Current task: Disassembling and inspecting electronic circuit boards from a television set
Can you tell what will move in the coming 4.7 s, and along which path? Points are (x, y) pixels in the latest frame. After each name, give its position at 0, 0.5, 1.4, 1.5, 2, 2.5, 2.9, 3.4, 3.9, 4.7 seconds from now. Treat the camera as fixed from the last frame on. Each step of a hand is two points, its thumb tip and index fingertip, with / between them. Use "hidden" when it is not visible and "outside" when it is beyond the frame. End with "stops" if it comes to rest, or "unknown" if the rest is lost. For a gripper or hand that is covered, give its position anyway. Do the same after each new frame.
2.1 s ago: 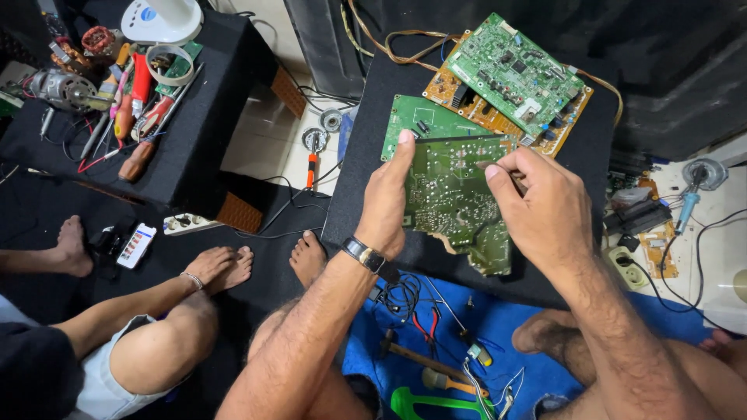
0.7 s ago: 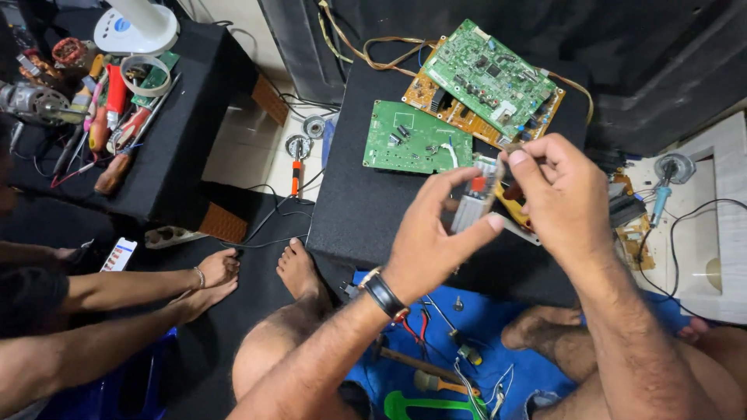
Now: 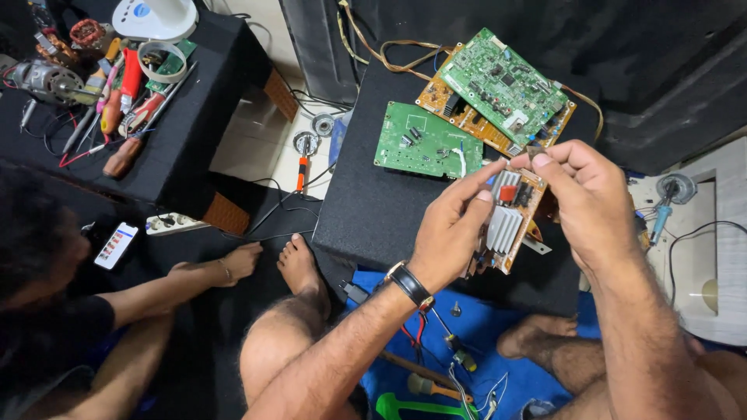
broken circuit board with heatsinks: (507, 218) (522, 223) (527, 215) (527, 214) (526, 218) (519, 218) (515, 218) (521, 218) stops
small metal blade: (535, 150) (560, 145) (564, 148) (563, 146) (559, 149) (551, 150) stops
left hand: (486, 194)/(501, 162) (498, 220)/(518, 171) (518, 210)/(524, 161) (516, 209)/(522, 160) (508, 210)/(521, 165) (506, 202)/(510, 169) (495, 205)/(508, 167) (507, 211)/(507, 173) (504, 209)/(506, 174) (503, 210)/(514, 171)
right hand: (536, 157)/(523, 161) (558, 154)/(555, 161) (565, 154)/(570, 156) (565, 153)/(570, 154) (558, 155)/(562, 158) (547, 158)/(554, 159) (543, 159)/(548, 158) (548, 160)/(552, 159) stops

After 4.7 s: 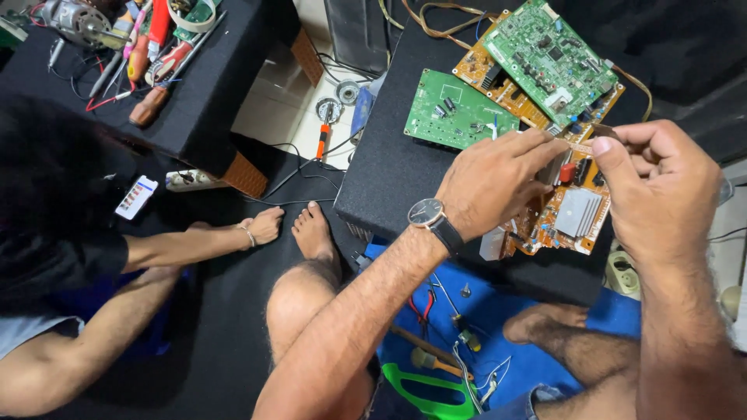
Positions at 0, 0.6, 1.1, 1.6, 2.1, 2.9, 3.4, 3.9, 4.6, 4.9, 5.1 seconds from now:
broken circuit board with heatsinks: (565, 199) (536, 196) (528, 177) (487, 183) (496, 191) (493, 191) (493, 189) (492, 188) (495, 189) (500, 189) (502, 188)
small metal blade: (603, 131) (569, 133) (583, 123) (539, 154) (529, 147) (509, 158) (492, 182) (503, 197) (513, 178) (517, 169) (513, 169)
left hand: (545, 188)/(565, 147) (562, 212)/(546, 141) (537, 209)/(535, 138) (485, 129)/(490, 125) (488, 119)/(505, 133) (458, 121)/(493, 139) (464, 118)/(494, 135) (462, 118)/(491, 137) (465, 120)/(497, 136) (473, 123)/(499, 135) (478, 123)/(501, 137)
right hand: (600, 139)/(612, 141) (567, 140)/(573, 137) (587, 129)/(596, 117) (545, 165)/(541, 152) (542, 152)/(534, 146) (516, 165)/(510, 177) (501, 185)/(498, 196) (481, 185)/(487, 203) (525, 166)/(515, 176) (529, 177)/(528, 172) (522, 174)/(521, 170)

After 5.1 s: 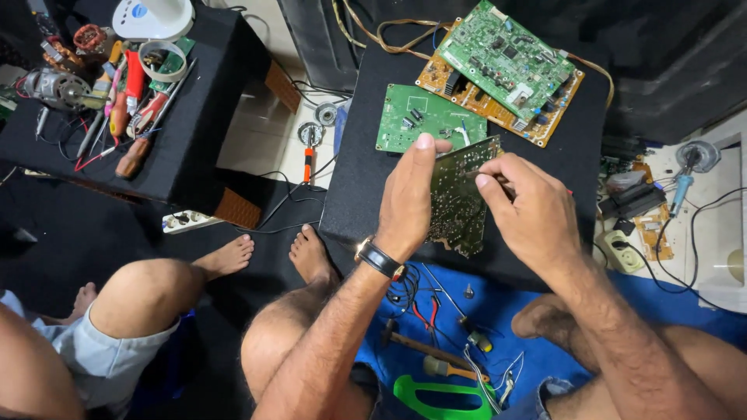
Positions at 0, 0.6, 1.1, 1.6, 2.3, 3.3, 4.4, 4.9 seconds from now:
small metal blade: (475, 173) (473, 167) (472, 168) (483, 158) (501, 142) (464, 165) stops
left hand: (422, 139)/(454, 146) (427, 138)/(450, 144) (430, 139)/(454, 147) (423, 140)/(451, 148) (401, 143)/(443, 152) stops
right hand: (484, 176)/(483, 172) (481, 170)/(480, 166) (480, 169)/(478, 166) (478, 167)/(472, 168) (508, 154)/(505, 147) (472, 164)/(469, 160) stops

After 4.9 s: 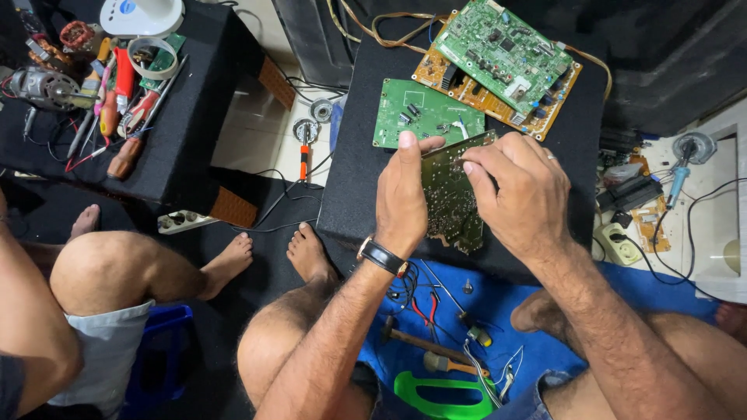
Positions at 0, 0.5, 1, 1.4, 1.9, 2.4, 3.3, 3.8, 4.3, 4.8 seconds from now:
broken circuit board with heatsinks: (453, 192) (457, 192) (458, 193) (472, 204) (515, 191) stops
small metal blade: (461, 161) (480, 149) (478, 152) (488, 150) (517, 136) (549, 121) (544, 116) stops
left hand: (399, 137)/(442, 142) (406, 137)/(434, 144) (417, 137)/(435, 145) (444, 153)/(452, 150) (503, 164)/(500, 159) (493, 160)/(500, 136) (499, 182)/(493, 144) (504, 176)/(489, 155) (504, 174)/(480, 164) (498, 172)/(491, 143)
right hand: (468, 162)/(467, 158) (488, 153)/(487, 147) (485, 155)/(484, 150) (496, 153)/(492, 147) (524, 163)/(520, 147) (559, 126)/(554, 126) (555, 118)/(550, 126) (548, 118)/(553, 119) stops

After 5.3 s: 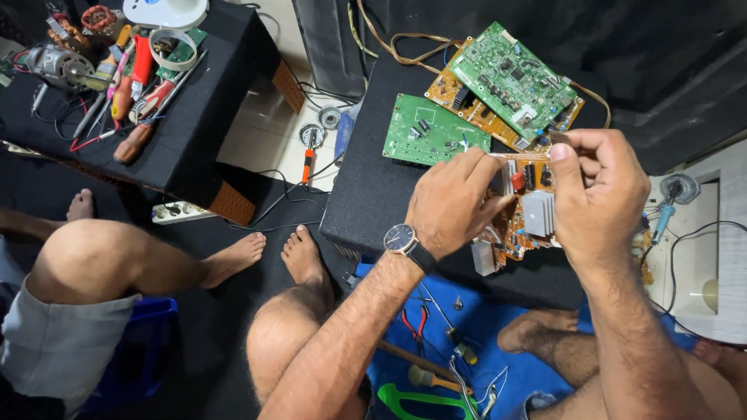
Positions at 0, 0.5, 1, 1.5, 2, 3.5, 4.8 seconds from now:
broken circuit board with heatsinks: (523, 210) (516, 213) (467, 219) (450, 217) (451, 217) (454, 221) (463, 217)
small metal blade: (558, 138) (548, 143) (506, 188) (461, 191) (456, 183) (455, 184) (468, 189)
left hand: (512, 193)/(497, 170) (502, 197)/(500, 166) (474, 155)/(458, 178) (423, 166)/(422, 188) (417, 158)/(437, 177) (416, 154)/(445, 178) (436, 154)/(454, 175)
right hand: (560, 144)/(566, 141) (547, 148)/(552, 144) (501, 173)/(496, 167) (464, 193)/(463, 191) (465, 186)/(462, 189) (463, 187)/(465, 186) (476, 191)/(477, 183)

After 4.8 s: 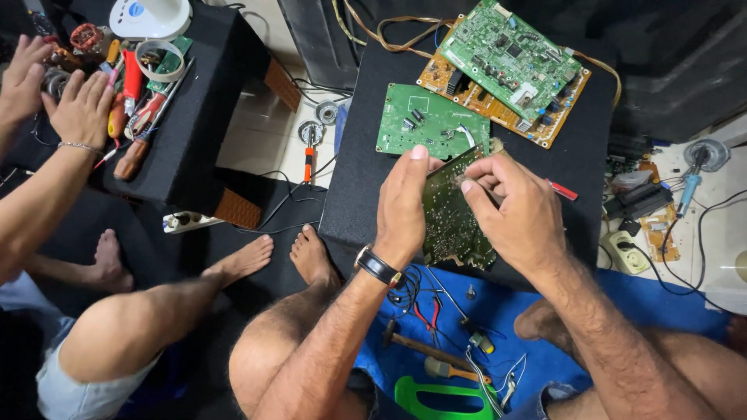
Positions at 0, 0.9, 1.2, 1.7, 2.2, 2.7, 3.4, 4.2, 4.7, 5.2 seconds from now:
left hand: (418, 150)/(443, 169) (419, 152)/(445, 171) (421, 152)/(446, 173) (418, 155)/(448, 174) (416, 157)/(449, 174) (417, 159)/(455, 176) (407, 154)/(450, 173) (406, 157)/(450, 176) (404, 154)/(448, 174) (415, 147)/(445, 161)

